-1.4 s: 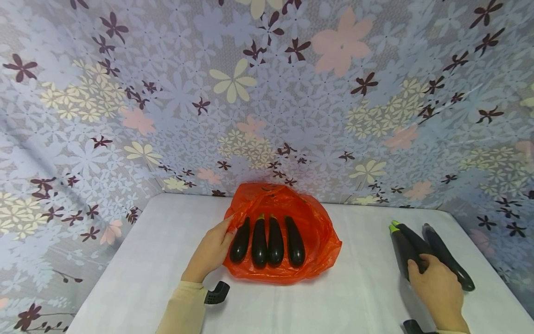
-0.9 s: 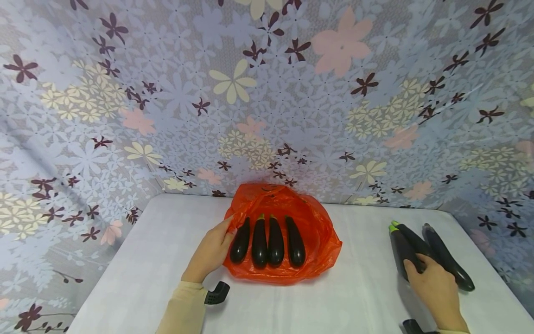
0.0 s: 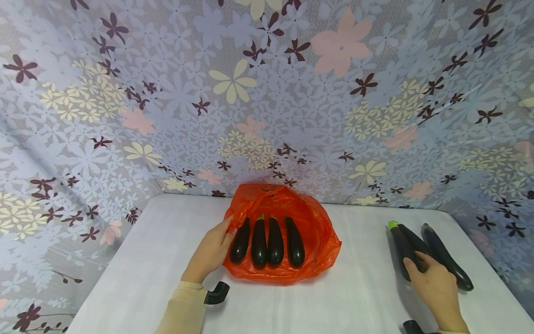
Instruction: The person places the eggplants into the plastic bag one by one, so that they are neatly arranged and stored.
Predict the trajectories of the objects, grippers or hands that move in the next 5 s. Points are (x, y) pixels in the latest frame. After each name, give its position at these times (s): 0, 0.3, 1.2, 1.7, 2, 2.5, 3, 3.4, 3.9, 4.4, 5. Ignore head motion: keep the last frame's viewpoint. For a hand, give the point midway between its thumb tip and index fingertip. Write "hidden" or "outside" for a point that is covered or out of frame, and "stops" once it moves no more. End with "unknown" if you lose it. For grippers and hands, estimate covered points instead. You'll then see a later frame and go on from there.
dark purple eggplant with green stem: (404, 251) (400, 250) (382, 250) (372, 252) (364, 255) (349, 259) (335, 261) (319, 257) (304, 253) (291, 247) (278, 241)
right hand: (419, 256) (415, 253) (397, 255) (387, 257) (380, 260) (363, 264) (348, 266) (332, 262) (317, 256) (304, 252) (288, 245)

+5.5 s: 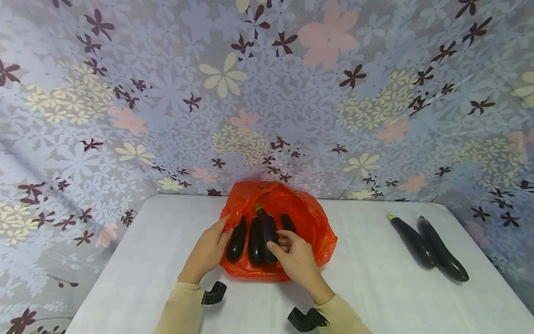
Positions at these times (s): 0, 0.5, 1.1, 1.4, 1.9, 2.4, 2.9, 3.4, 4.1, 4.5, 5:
dark purple eggplant with green stem: (268, 234) (261, 230) (255, 230) (253, 229) (251, 229) (248, 229) stops
right hand: (278, 237) (271, 233) (265, 228) (262, 226) (261, 224) (256, 225) (257, 225) (261, 228) (277, 233) (292, 234) (309, 236)

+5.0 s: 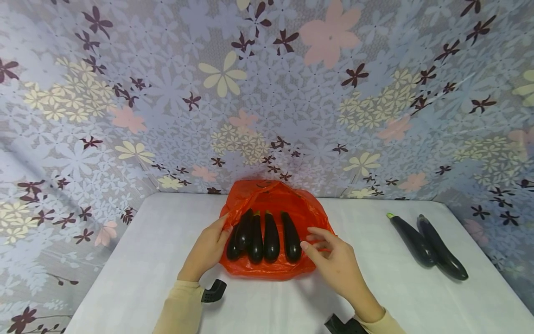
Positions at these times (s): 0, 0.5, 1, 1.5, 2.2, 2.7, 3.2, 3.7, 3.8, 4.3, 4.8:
right hand: (309, 235) (329, 232) (349, 229) (370, 225) (402, 224) (416, 222) (425, 223) (426, 226) (427, 228) (430, 235) (421, 238)

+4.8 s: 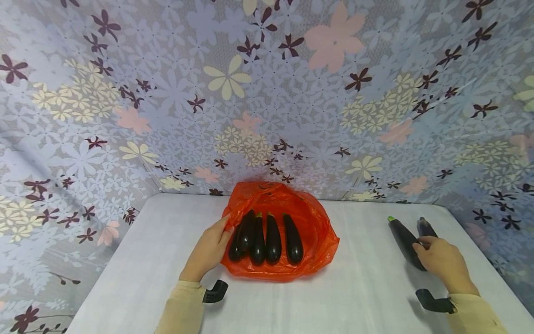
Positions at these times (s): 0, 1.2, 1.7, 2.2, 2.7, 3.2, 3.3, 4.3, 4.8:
dark purple eggplant with green stem: (407, 243) (402, 239) (394, 241) (379, 242) (362, 247) (342, 253) (337, 254) (302, 250) (292, 245)
right hand: (423, 241) (415, 236) (407, 238) (394, 241) (374, 246) (355, 252) (349, 255) (313, 250) (303, 245)

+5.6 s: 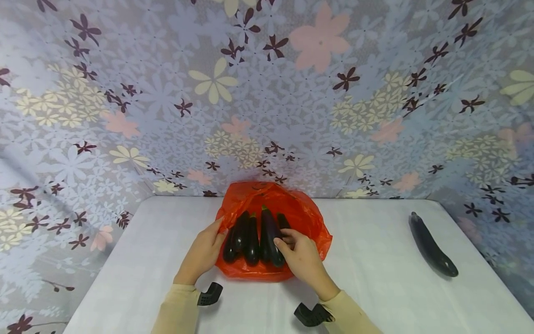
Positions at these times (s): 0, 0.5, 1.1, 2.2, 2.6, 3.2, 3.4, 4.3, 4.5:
dark purple eggplant with green stem: (272, 237) (267, 232) (265, 229) (261, 233) stops
right hand: (284, 235) (279, 230) (275, 227) (272, 225) (274, 227) (283, 232) (288, 234) (320, 239) (328, 238)

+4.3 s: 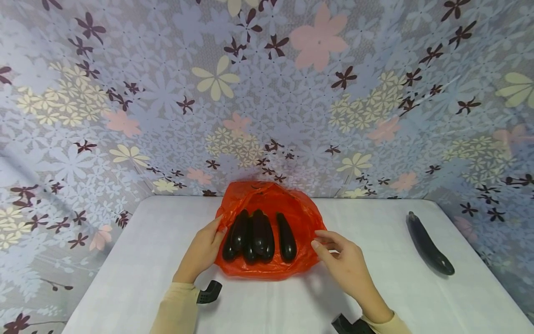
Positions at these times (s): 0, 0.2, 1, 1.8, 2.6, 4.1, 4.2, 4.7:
right hand: (318, 236) (326, 235) (376, 232) (419, 233) (439, 232) (437, 241) stops

